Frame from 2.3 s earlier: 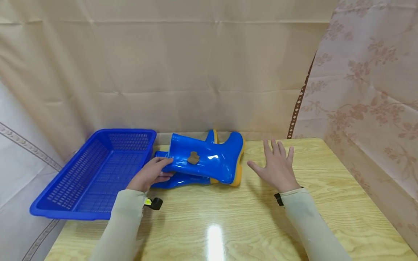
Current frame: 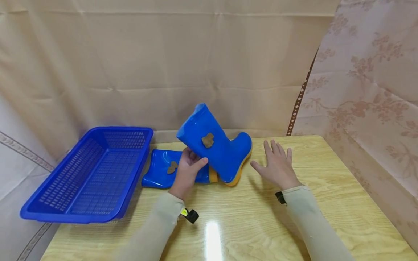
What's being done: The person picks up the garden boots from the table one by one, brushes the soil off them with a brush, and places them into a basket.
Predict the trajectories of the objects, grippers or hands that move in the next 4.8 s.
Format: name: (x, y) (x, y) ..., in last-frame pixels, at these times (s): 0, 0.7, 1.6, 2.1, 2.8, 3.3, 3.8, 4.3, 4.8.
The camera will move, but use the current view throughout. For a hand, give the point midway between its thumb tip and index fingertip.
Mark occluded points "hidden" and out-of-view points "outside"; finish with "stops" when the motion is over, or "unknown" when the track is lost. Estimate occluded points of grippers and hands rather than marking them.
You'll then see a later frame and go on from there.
blue rubber boot with yellow sole: (216, 146) (221, 141) (221, 132) (218, 141) (203, 132) (198, 133) (197, 134) (199, 134) (201, 134)
mauve brush: hidden hidden (271, 157) (278, 167) (271, 151) (233, 139) (231, 138) (220, 134) (212, 134)
brown clump of soil: (208, 140) (222, 132) (226, 121) (213, 132) (201, 122) (196, 124) (194, 125) (197, 126) hidden
left hand: (201, 148) (211, 138) (207, 109) (202, 124) (187, 119) (185, 124) (180, 130) (183, 130) (185, 130)
right hand: (258, 151) (261, 151) (265, 151) (279, 176) (271, 161) (240, 146) (237, 143) (229, 140) (220, 142)

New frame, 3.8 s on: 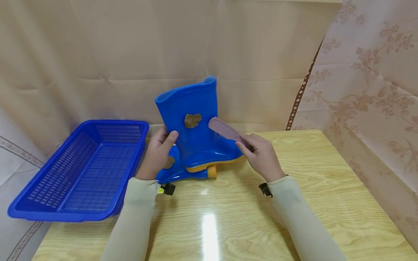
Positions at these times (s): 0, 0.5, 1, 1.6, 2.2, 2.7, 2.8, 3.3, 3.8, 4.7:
mauve brush: (231, 133) (220, 130) (211, 130) (215, 131) (215, 131) (215, 134) (210, 135) (212, 131) stops
brown clump of soil: (193, 120) (196, 121) hidden hidden hidden (199, 119) stops
right hand: (237, 139) (228, 135) (220, 138) (225, 139) (223, 138) (225, 142) (221, 142) (222, 138) stops

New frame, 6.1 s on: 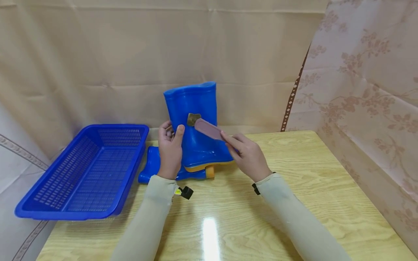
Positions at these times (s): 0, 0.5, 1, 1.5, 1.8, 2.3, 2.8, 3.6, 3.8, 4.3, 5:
mauve brush: (216, 133) (210, 129) (218, 131) (209, 127) (210, 128) (218, 132) (213, 128) (210, 127) (214, 127) (223, 131) (233, 135)
brown clump of soil: (194, 120) (201, 118) (197, 119) (199, 117) (200, 116) (198, 118) (200, 115) (203, 116) (204, 117) (206, 118) (213, 122)
right hand: (224, 140) (218, 135) (226, 138) (218, 134) (218, 134) (226, 138) (220, 134) (217, 133) (221, 133) (231, 138) (239, 141)

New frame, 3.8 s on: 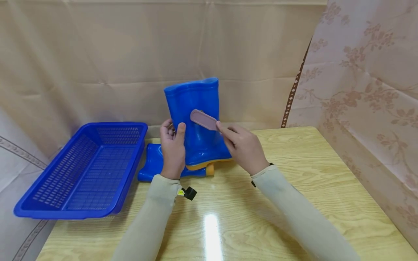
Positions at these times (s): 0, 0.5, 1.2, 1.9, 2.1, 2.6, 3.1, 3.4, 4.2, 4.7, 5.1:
mauve brush: (213, 125) (222, 129) (233, 133) (224, 129) (228, 133) (217, 134) (225, 133) (226, 129) (235, 127) (246, 122) (248, 121)
brown clump of soil: (202, 114) (205, 116) (212, 119) (213, 116) (214, 117) (210, 170) (205, 230) stops
left hand: (179, 120) (179, 120) (180, 118) (183, 117) (183, 118) (185, 118) (184, 118) (188, 118) (186, 119) (187, 128) (187, 130)
right hand: (219, 131) (230, 136) (239, 139) (231, 136) (237, 139) (224, 140) (232, 138) (233, 134) (242, 133) (251, 130) (254, 129)

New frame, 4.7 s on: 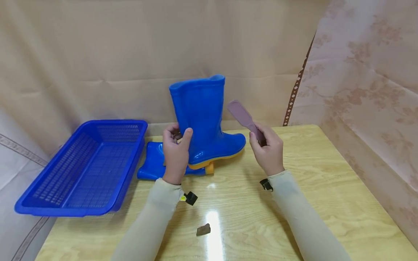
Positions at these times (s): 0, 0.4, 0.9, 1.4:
mauve brush: (246, 120) (249, 119) (257, 116) (256, 116)
left hand: (186, 126) (187, 128) (177, 119) (185, 118)
right hand: (251, 129) (254, 127) (262, 125) (261, 125)

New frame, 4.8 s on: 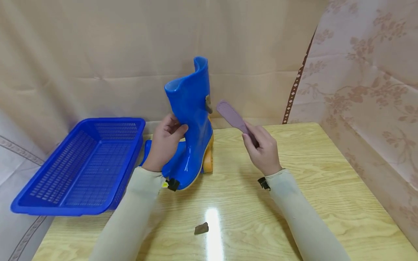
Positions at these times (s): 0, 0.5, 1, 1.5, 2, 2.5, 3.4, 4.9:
blue rubber boot with yellow sole: (192, 127) (206, 128) (205, 133) (206, 126) (207, 124) (212, 125) (206, 125) (204, 125)
mauve brush: (237, 122) (229, 127) (226, 128) stops
left hand: (187, 118) (192, 123) (201, 132) (194, 126) (189, 124) (194, 128) (191, 123) (189, 124)
right hand: (244, 129) (238, 133) (235, 134) stops

